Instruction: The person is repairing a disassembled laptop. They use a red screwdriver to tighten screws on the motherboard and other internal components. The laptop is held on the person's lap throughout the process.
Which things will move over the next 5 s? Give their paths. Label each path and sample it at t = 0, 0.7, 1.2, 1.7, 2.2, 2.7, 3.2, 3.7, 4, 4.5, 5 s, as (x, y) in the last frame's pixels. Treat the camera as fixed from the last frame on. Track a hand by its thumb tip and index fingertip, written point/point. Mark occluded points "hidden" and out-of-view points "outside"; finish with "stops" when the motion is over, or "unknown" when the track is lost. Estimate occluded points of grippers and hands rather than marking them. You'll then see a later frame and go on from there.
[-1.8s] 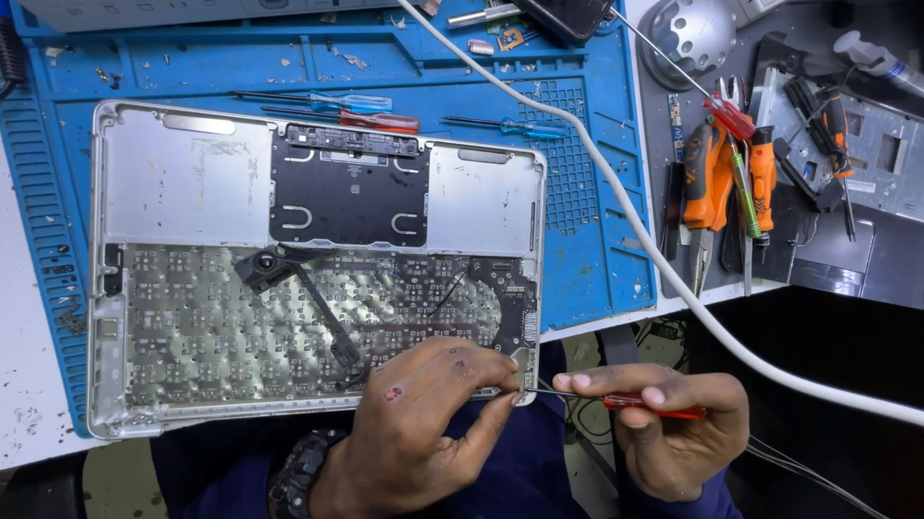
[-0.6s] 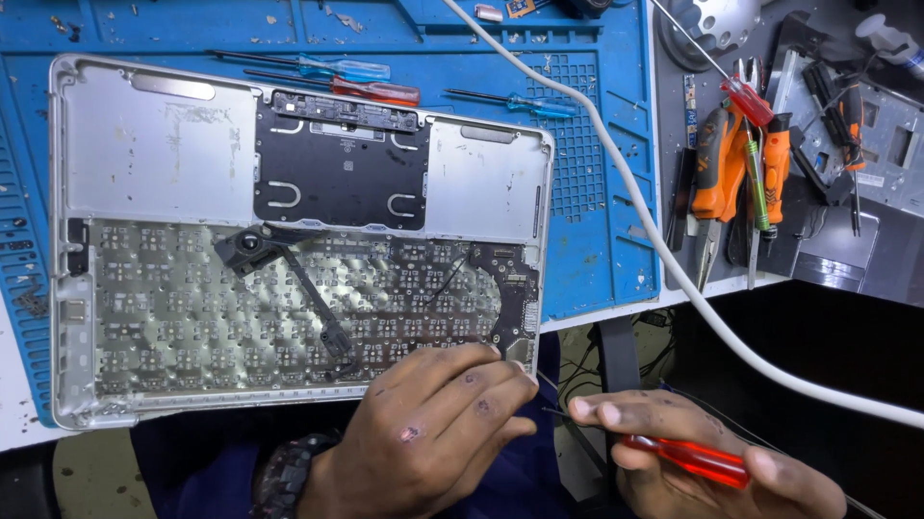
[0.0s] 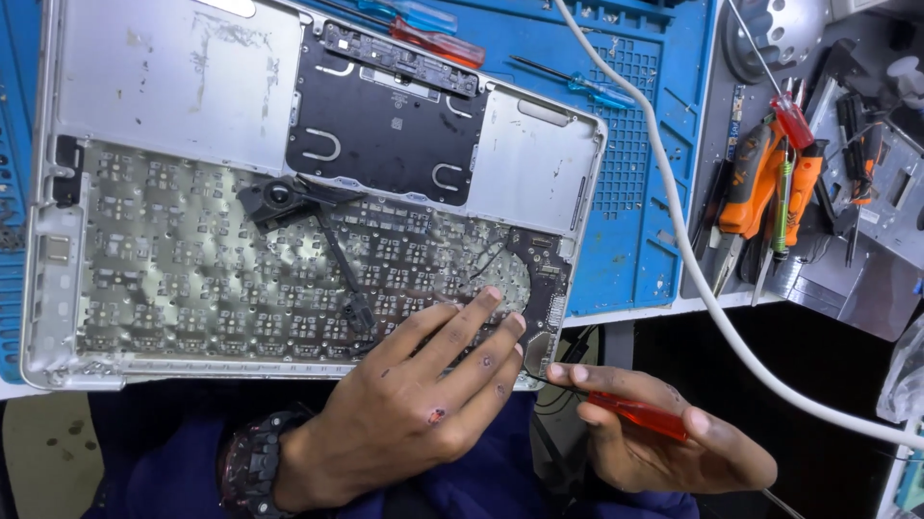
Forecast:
red-handled screwdriver: (609, 404) (596, 398) (591, 404) (586, 409) (557, 419) (553, 417) (561, 419) (563, 428) (568, 427) (715, 405) (787, 216)
left hand: (510, 370)/(512, 354) (506, 361)/(509, 346) (505, 366)/(511, 348) (494, 374)/(508, 343) (475, 347)/(496, 284) (491, 345)/(514, 294) (491, 338)/(520, 292) (495, 341)/(521, 292) (497, 341)/(526, 289) (496, 339)/(534, 293) (531, 347)/(553, 284)
right hand: (592, 415)/(691, 433) (657, 411)/(562, 373) (635, 420)/(560, 375) (586, 422)/(595, 381) (566, 431)/(598, 447) (542, 438)/(571, 425) (545, 426)/(575, 424) (577, 451)/(569, 434) (557, 449)/(578, 417) (747, 449)/(777, 420) (782, 210)/(831, 217)

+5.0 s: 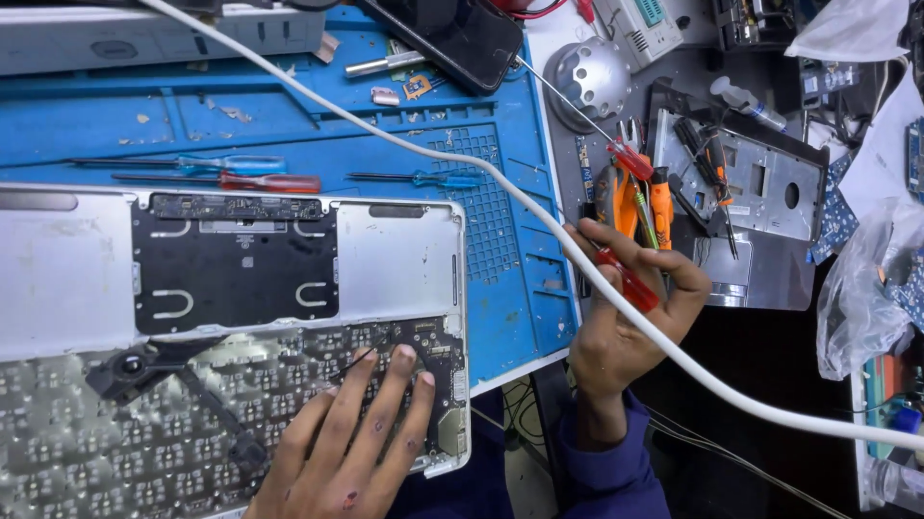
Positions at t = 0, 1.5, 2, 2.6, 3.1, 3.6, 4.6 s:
red-handled screwdriver: (612, 268) (505, 456) (506, 460) (512, 463) (510, 464) (506, 483) (478, 347)
left hand: (420, 444)/(431, 374) (400, 468)/(403, 440) (405, 469)/(406, 458) (416, 468)/(405, 460) (408, 455)/(401, 459) (407, 466)/(403, 469) (446, 478)/(410, 366)
right hand: (608, 263)/(643, 264) (531, 471)/(547, 447) (531, 469)/(548, 444) (534, 470)/(552, 448) (510, 470)/(554, 459) (491, 500)/(526, 467) (481, 366)/(529, 343)

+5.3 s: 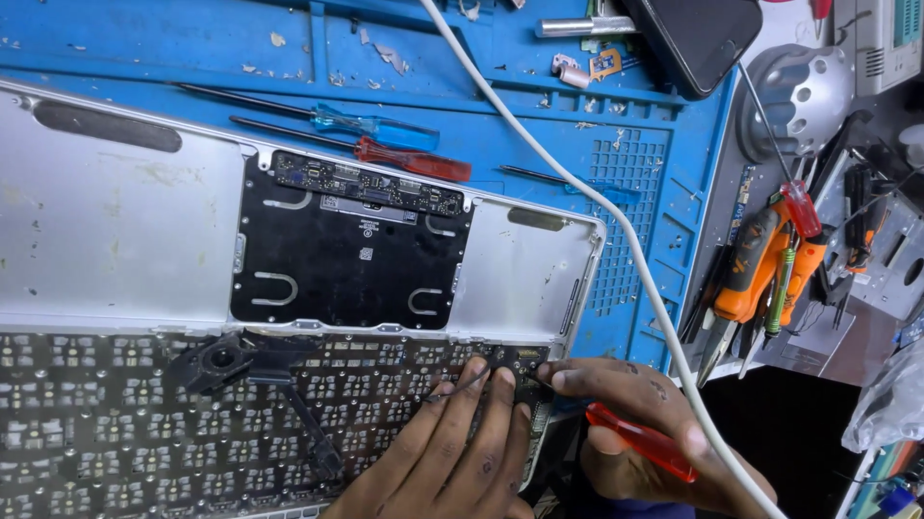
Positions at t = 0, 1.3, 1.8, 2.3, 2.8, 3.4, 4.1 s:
red-handled screwdriver: (614, 424) (602, 418) (590, 427) (584, 434) (583, 448) (581, 445) (586, 460)
left hand: (519, 474)/(528, 404) (523, 487)/(526, 393) (539, 494)/(529, 405) (549, 505)/(530, 406) (524, 504)/(526, 407) (525, 494)/(524, 412) (523, 503)/(513, 415)
right hand: (616, 428)/(562, 378) (638, 433)/(585, 380) (625, 476)/(646, 433) (624, 470)/(636, 441) (574, 464)/(650, 468) outside/(651, 469) (588, 486)/(598, 475)

